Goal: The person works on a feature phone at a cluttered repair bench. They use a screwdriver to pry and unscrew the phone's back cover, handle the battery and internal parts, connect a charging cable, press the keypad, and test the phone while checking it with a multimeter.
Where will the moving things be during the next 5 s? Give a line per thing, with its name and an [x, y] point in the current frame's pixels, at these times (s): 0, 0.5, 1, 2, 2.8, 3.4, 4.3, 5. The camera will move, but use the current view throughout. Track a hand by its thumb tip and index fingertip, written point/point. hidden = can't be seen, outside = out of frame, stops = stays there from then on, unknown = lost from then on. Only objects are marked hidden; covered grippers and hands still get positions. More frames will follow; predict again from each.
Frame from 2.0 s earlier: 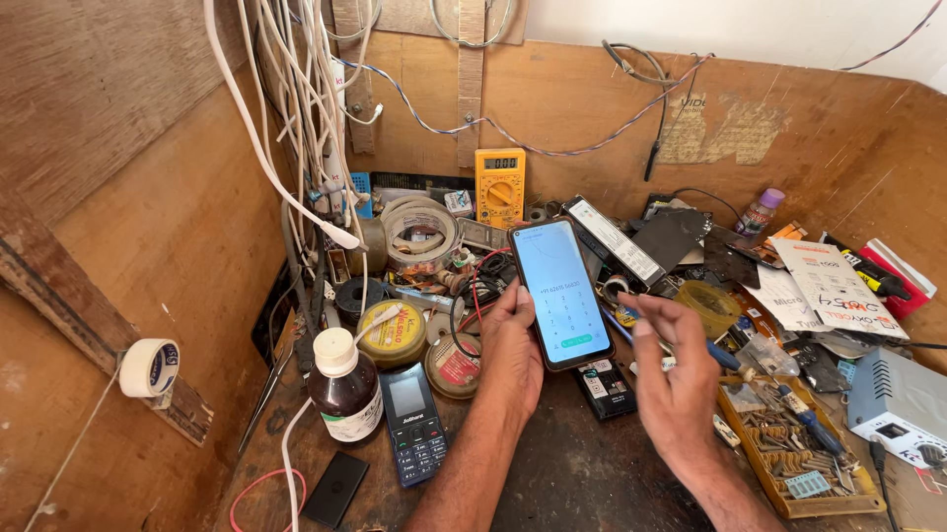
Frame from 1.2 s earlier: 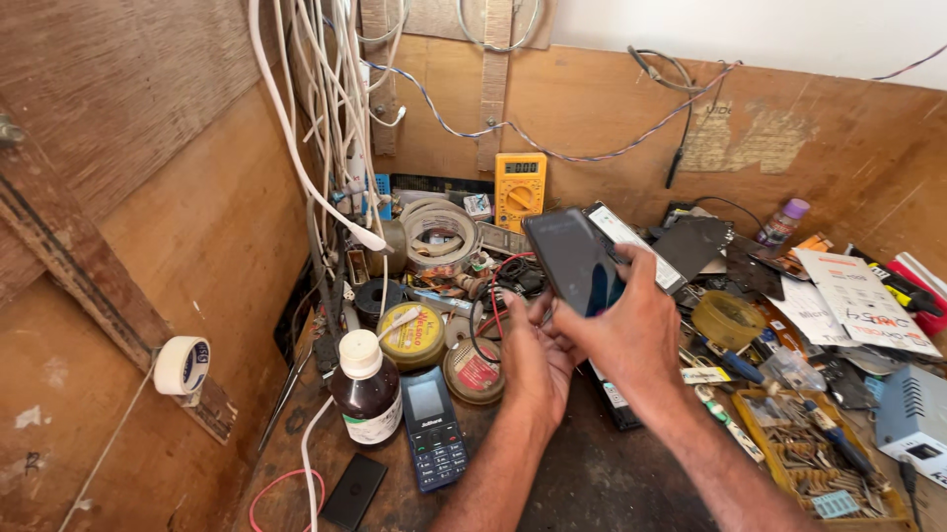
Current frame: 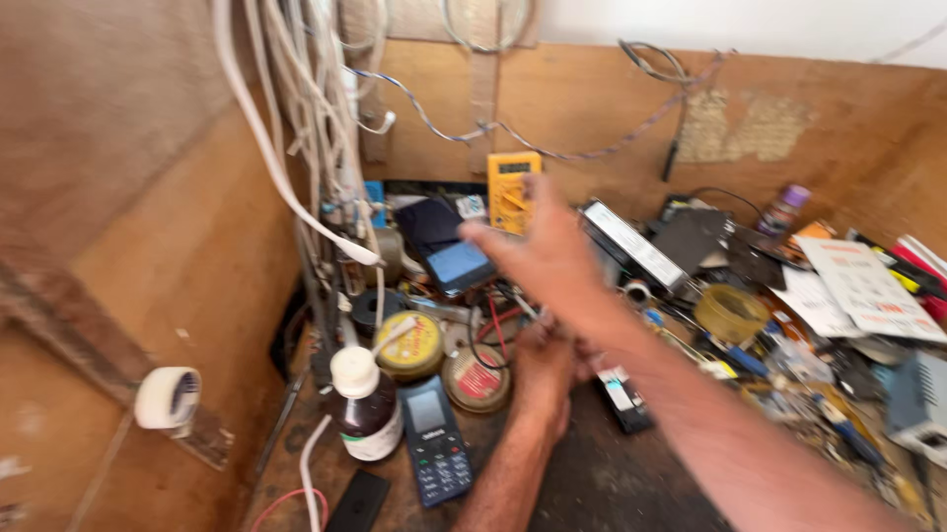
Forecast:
black feature phone with open back: [623, 399] [623, 399] [657, 372] [610, 381] [606, 381] [607, 383] [610, 397] [611, 399]
blue precision screwdriver: [644, 337] [644, 337] [644, 337] [644, 337] [639, 315] [708, 293] [679, 301] [645, 302]
flat white, blue and yellow packet: [710, 369] [710, 369] [710, 369] [703, 376] [690, 381] [690, 381] hidden hidden
left hand: [571, 311]/[588, 313] [569, 304]/[584, 309] [573, 310]/[584, 316] [598, 339]/[600, 321] [597, 342]/[594, 319] [598, 340]/[596, 321] [609, 355]/[606, 339] [613, 355]/[610, 336]
right hand: [471, 232]/[525, 186] [624, 417]/[671, 385] [648, 409]/[682, 401] [724, 389]/[727, 382] [656, 340]/[667, 330] [706, 300]/[712, 290] [669, 311]/[720, 257] [632, 315]/[674, 261]

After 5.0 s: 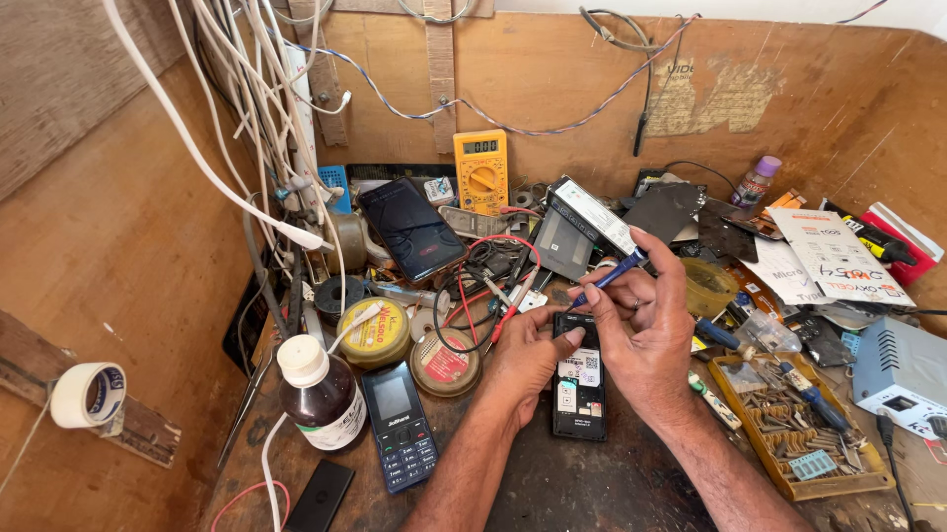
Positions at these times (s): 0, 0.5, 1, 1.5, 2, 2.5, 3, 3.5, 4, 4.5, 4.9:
blue precision screwdriver: [608, 278] [601, 283] [597, 294] [582, 280] stops
right hand: [593, 291]/[633, 234] [590, 296]/[627, 238] [574, 297]/[603, 271] [567, 295]/[583, 278] [557, 288]/[581, 269] [563, 296]/[571, 268] [555, 290]/[580, 262] [568, 292]/[579, 268] [567, 290]/[577, 265] [564, 290]/[587, 270] [565, 294]/[587, 269]

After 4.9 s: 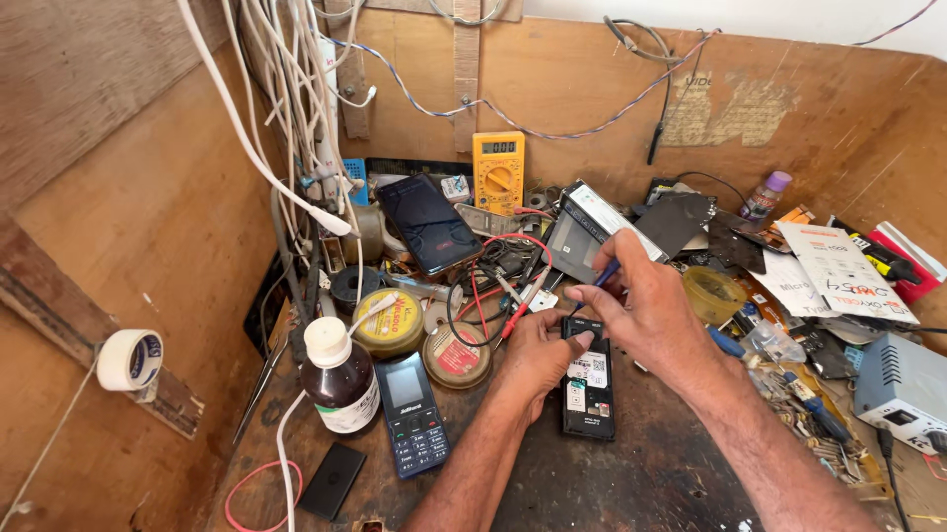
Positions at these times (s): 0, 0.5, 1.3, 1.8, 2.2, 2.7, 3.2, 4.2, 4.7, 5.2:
blue precision screwdriver: [602, 276] [597, 275] [596, 277] [596, 279] [598, 280] [603, 280] [599, 277] [606, 277] [689, 300] [631, 323]
right hand: [579, 293]/[603, 270] [578, 293]/[591, 268] [580, 292]/[589, 267] [577, 291]/[596, 270] [579, 292]/[600, 273] [576, 291]/[599, 271] [583, 291]/[591, 265] [580, 288]/[602, 262] [682, 283]/[682, 275] [613, 334]/[621, 321]

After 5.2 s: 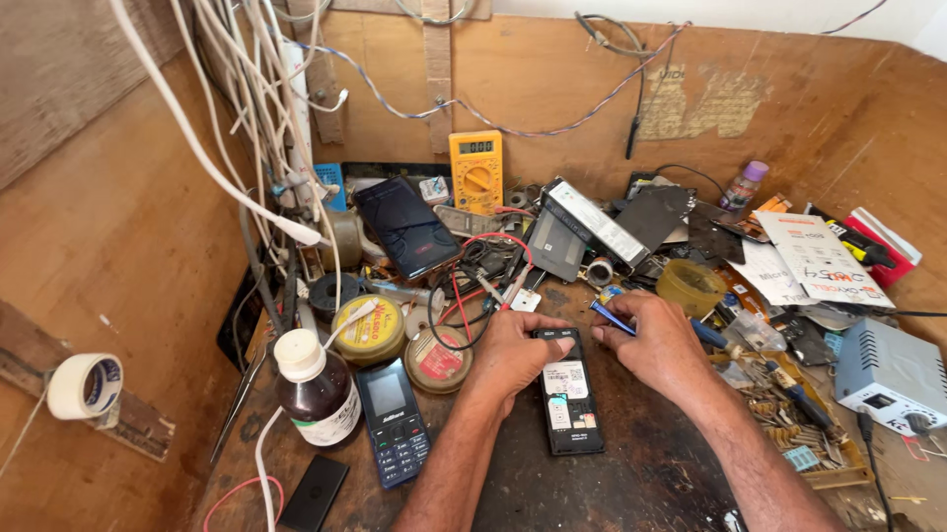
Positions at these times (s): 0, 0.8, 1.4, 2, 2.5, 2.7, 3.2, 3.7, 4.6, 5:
blue precision screwdriver: [613, 319] [628, 298] [608, 310] [620, 310] [618, 303] [632, 288] [618, 294] [612, 298] [582, 295] [584, 288]
left hand: [567, 347]/[569, 331] [575, 334]/[572, 322] [572, 336]/[572, 322] [570, 337]/[573, 320] [567, 337]/[573, 320] [565, 330]/[570, 314] stops
right hand: [595, 331]/[603, 318] [603, 304]/[606, 310] [584, 316]/[584, 317] [590, 317]/[585, 310] [590, 307]/[588, 306] [609, 292]/[597, 288] [611, 295]/[629, 273] [606, 300]/[620, 274] [570, 290]/[587, 274] [563, 292]/[584, 269]

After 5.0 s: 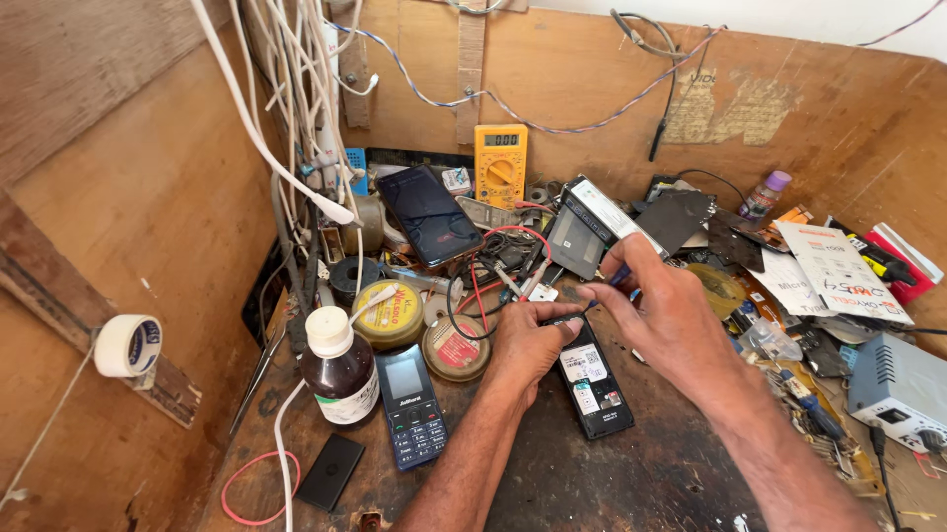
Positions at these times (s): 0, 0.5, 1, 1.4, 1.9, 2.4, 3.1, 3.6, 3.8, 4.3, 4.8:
blue precision screwdriver: [610, 284] [610, 282] [612, 279] [613, 286] [593, 300] [594, 298] [597, 297] [597, 298] [604, 289] stops
right hand: [588, 287]/[611, 265] [599, 286]/[611, 265] [588, 284]/[615, 261] [604, 290]/[627, 270] [600, 297]/[609, 276] [589, 289]/[614, 271] [598, 291]/[620, 275] [598, 293]/[624, 280] [601, 296]/[615, 280] [605, 301]/[608, 285] [606, 304]/[605, 286]

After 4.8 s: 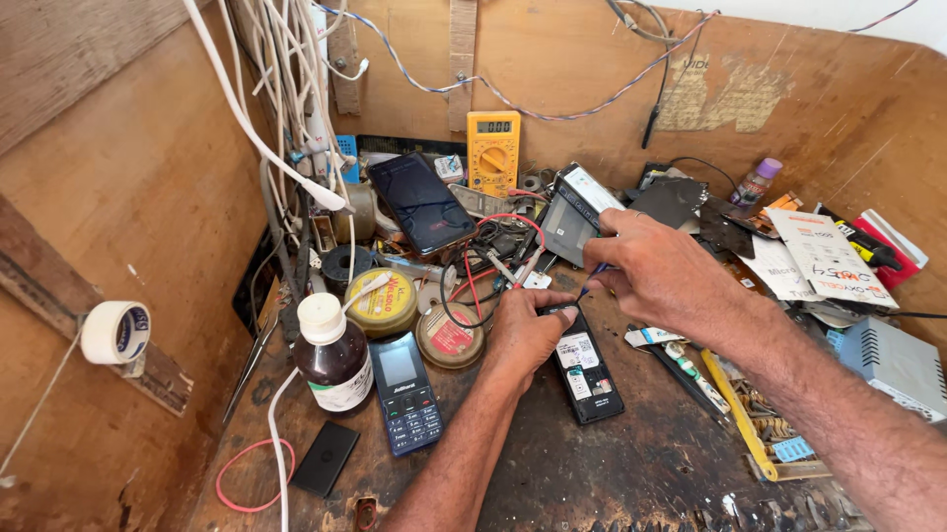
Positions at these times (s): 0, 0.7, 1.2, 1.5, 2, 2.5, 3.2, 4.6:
black feature phone with open back: [583, 362] [582, 362] [581, 364] [583, 369] [587, 302] [596, 350] [576, 345] [594, 326]
blue precision screwdriver: [593, 276] [598, 274] [607, 279] [653, 251] [675, 329] [679, 314] [670, 293] [632, 314]
left hand: [576, 314]/[575, 300] [575, 314]/[574, 300] [575, 315]/[577, 299] [579, 323]/[579, 297] [551, 278]/[547, 253] [594, 294]/[624, 337] [593, 315]/[611, 289] [557, 323]/[594, 298]
right hand: [599, 290]/[598, 272] [599, 290]/[595, 272] [601, 266]/[608, 222] [661, 248]/[676, 203] [656, 327]/[651, 352] [658, 324]/[655, 339] [651, 297]/[632, 309] [618, 312]/[615, 332]

